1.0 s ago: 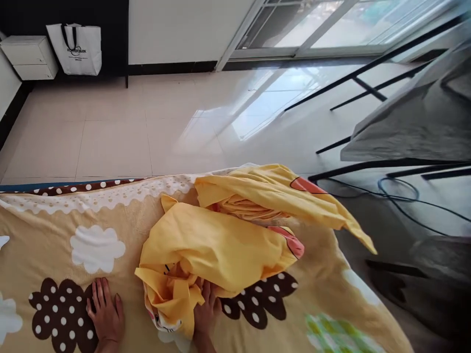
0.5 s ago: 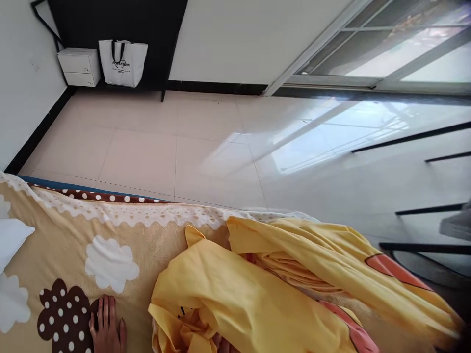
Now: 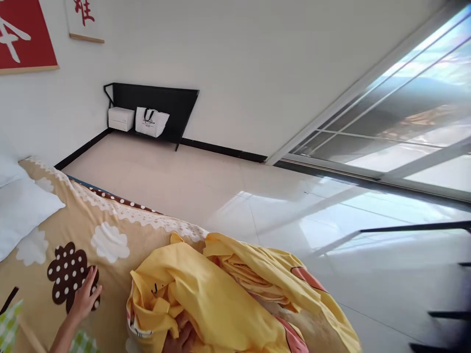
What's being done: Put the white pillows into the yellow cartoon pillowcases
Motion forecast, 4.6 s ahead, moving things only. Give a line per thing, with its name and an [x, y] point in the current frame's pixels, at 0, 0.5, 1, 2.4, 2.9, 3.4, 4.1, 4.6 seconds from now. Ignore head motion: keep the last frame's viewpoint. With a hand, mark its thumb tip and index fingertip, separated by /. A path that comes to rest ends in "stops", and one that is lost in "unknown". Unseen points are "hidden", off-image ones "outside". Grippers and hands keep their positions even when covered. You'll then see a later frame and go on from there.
yellow cartoon pillowcase: [200, 323] outside outside outside outside outside outside hidden
left hand: [98, 287]/[98, 270] outside/[76, 333] outside unknown

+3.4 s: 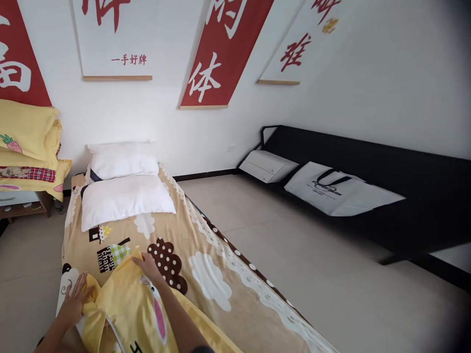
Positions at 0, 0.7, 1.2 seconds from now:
yellow cartoon pillowcase: [129, 314] [187, 274] [171, 292]
left hand: [83, 312]/[95, 291] [36, 235]/[28, 232] [76, 235]/[82, 219]

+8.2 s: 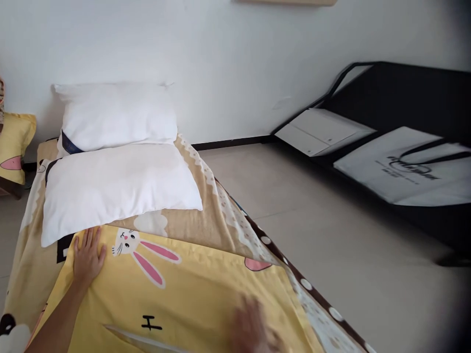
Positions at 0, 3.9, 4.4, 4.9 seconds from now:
white pillow with navy trim: [121, 186] outside outside outside

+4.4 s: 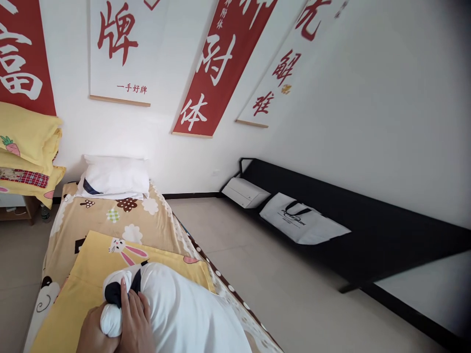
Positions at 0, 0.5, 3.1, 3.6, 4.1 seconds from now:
yellow cartoon pillowcase: [99, 275] [99, 275] [134, 287] [131, 284] [118, 271]
white pillow with navy trim: [180, 316] [181, 305] hidden hidden hidden
left hand: [116, 326]/[119, 315] [113, 309]/[103, 277] [131, 325]/[132, 334] [123, 301]/[127, 282] [117, 287]/[121, 279]

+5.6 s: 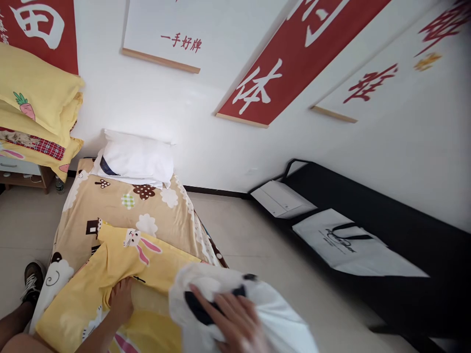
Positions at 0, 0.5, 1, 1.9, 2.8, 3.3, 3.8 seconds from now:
yellow cartoon pillowcase: [129, 279] [115, 271] [115, 280] [114, 270] [120, 261] [125, 266] [117, 273]
white pillow with navy trim: [247, 314] [205, 313] [207, 316] [208, 321] [216, 332] [219, 335] hidden
left hand: [123, 301]/[131, 279] [131, 276]/[136, 279] [144, 344]/[147, 338] [124, 297]/[125, 299] [130, 269]/[133, 268] [133, 276]/[137, 273] [123, 287]/[128, 281]
right hand: [222, 324]/[191, 284] [129, 294]/[124, 284] [138, 277]/[134, 268] [156, 295]/[158, 272] [148, 298]/[144, 293] [152, 282]/[151, 277] unknown

